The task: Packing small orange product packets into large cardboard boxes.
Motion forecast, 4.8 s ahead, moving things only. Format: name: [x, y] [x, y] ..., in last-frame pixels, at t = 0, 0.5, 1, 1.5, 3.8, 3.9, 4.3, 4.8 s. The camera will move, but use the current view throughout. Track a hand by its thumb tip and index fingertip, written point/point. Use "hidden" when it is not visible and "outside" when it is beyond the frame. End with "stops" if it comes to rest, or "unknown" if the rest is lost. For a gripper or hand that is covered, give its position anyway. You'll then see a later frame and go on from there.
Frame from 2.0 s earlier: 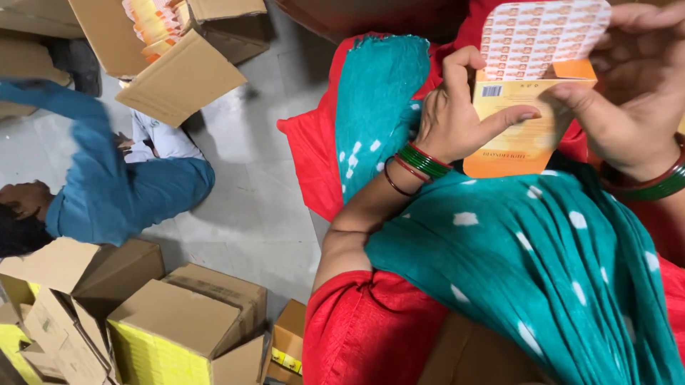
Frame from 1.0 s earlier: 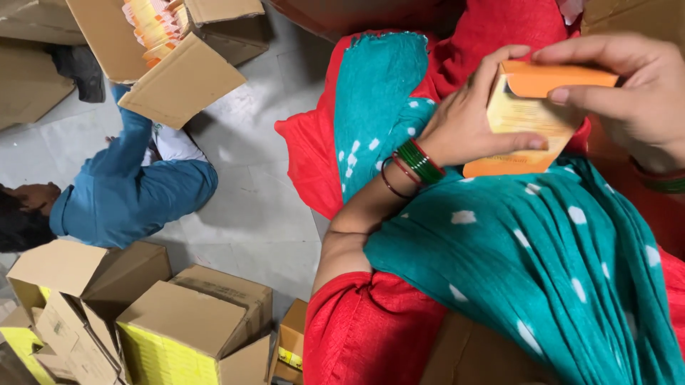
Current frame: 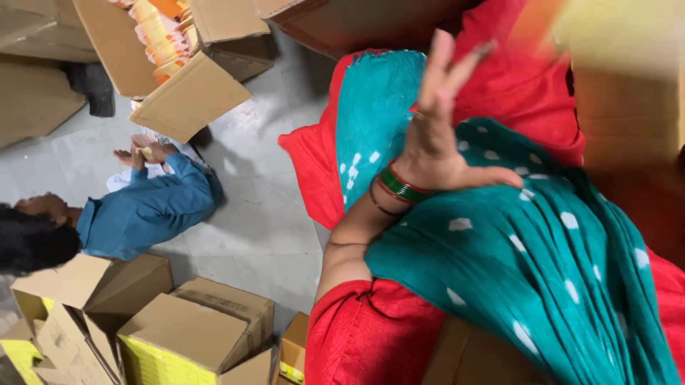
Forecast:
small orange product carton: hidden hidden hidden hidden hidden [567, 73] [505, 105] [506, 121]
left hand: [526, 178]/[467, 89] [504, 118]/[441, 58] [538, 145]/[501, 56] [498, 120]/[475, 69] [514, 121]/[490, 51] [531, 146]/[481, 62] [498, 132]/[467, 57] [492, 118]/[444, 45]

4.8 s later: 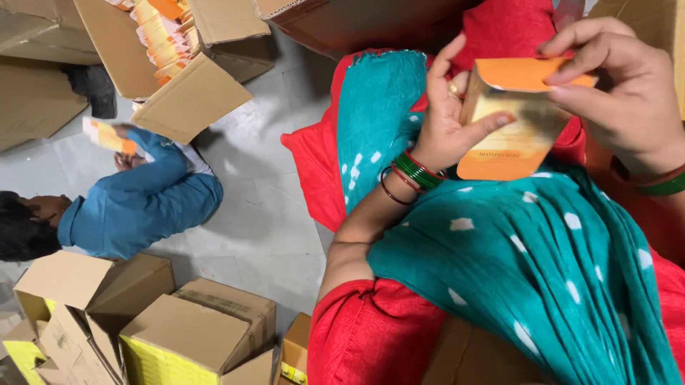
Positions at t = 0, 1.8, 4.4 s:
left hand: [502, 116]/[456, 42] [532, 135]/[507, 54] [535, 129]/[511, 47]
right hand: [557, 99]/[557, 72] [631, 80]/[627, 60] unknown

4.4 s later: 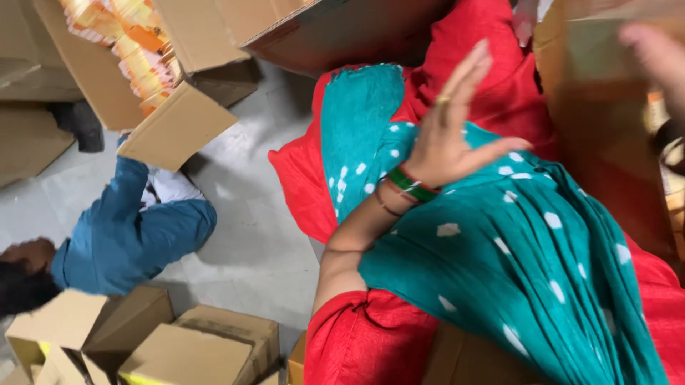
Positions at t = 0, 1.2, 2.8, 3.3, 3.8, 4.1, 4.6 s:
small orange product carton: hidden hidden hidden hidden hidden [497, 93] [497, 136]
left hand: [515, 133]/[486, 56] [498, 119]/[457, 76] [467, 114]/[403, 57] [485, 113]/[446, 56] [530, 151]/[488, 59] [480, 135]/[425, 61] [481, 124]/[441, 56]

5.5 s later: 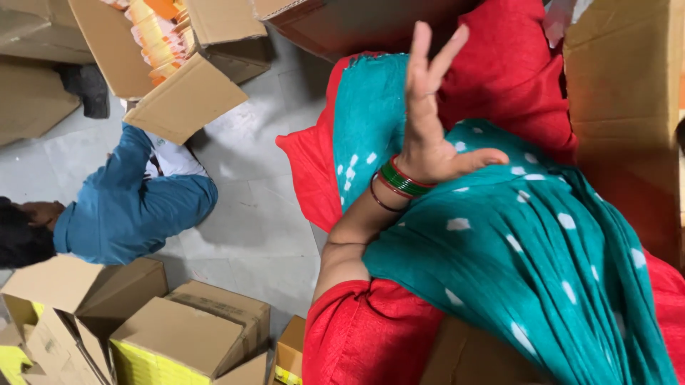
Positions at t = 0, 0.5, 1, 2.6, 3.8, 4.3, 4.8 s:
left hand: [514, 161]/[436, 74] [506, 124]/[442, 53] [561, 149]/[537, 49] [494, 127]/[483, 88] [506, 139]/[514, 91] [508, 139]/[518, 94] [515, 138]/[529, 95]

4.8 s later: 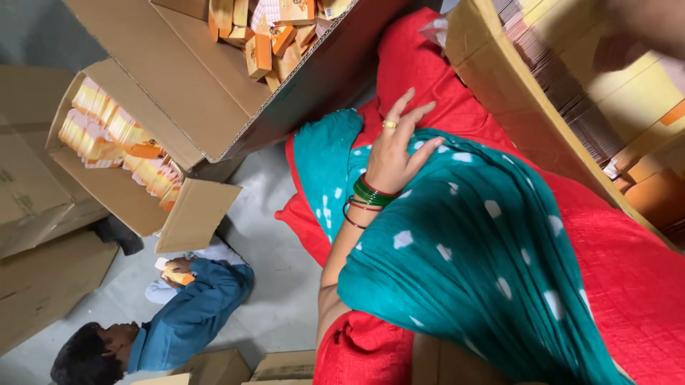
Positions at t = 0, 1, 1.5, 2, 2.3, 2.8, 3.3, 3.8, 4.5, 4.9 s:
small orange product carton: hidden [556, 21] [454, 86] [411, 129] [393, 142] [410, 133] hidden hidden hidden hidden
small orange product carton: hidden hidden hidden hidden hidden hidden hidden [594, 39] [406, 109] [412, 129]
left hand: [439, 142]/[428, 106] [438, 142]/[428, 103] [450, 138]/[394, 81] [406, 133]/[371, 103] [390, 141]/[330, 103] [409, 139]/[378, 108] [381, 140]/[303, 112] [398, 124]/[342, 93] [412, 127]/[338, 95] [408, 125]/[358, 94]
right hand: [633, 77]/[620, 54] [545, 39]/outside [437, 116]/[473, 31] [431, 98]/[442, 76] [400, 114]/[411, 97] [426, 106]/[418, 96] [545, 57]/outside [561, 46]/[595, 8] [415, 110]/[431, 70] [412, 105]/[419, 67]

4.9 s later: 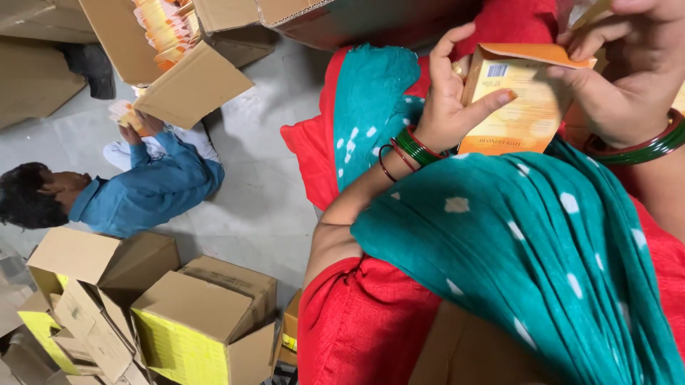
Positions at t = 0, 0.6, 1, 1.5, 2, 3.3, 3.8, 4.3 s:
small orange product carton: hidden hidden hidden outside [574, 66] [530, 83] hidden hidden
left hand: [508, 98]/[477, 36] [517, 113]/[507, 60] [515, 129]/[454, 21] [514, 91]/[482, 19] [544, 123]/[514, 22] [509, 114]/[478, 47] [503, 93]/[462, 24] [538, 117]/[529, 29]
right hand: [546, 73]/[587, 30] [566, 75]/[569, 66] [646, 85]/[649, 61] [667, 67]/outside [547, 76]/[620, 3] [581, 84]/[584, 56] [663, 64]/outside unknown

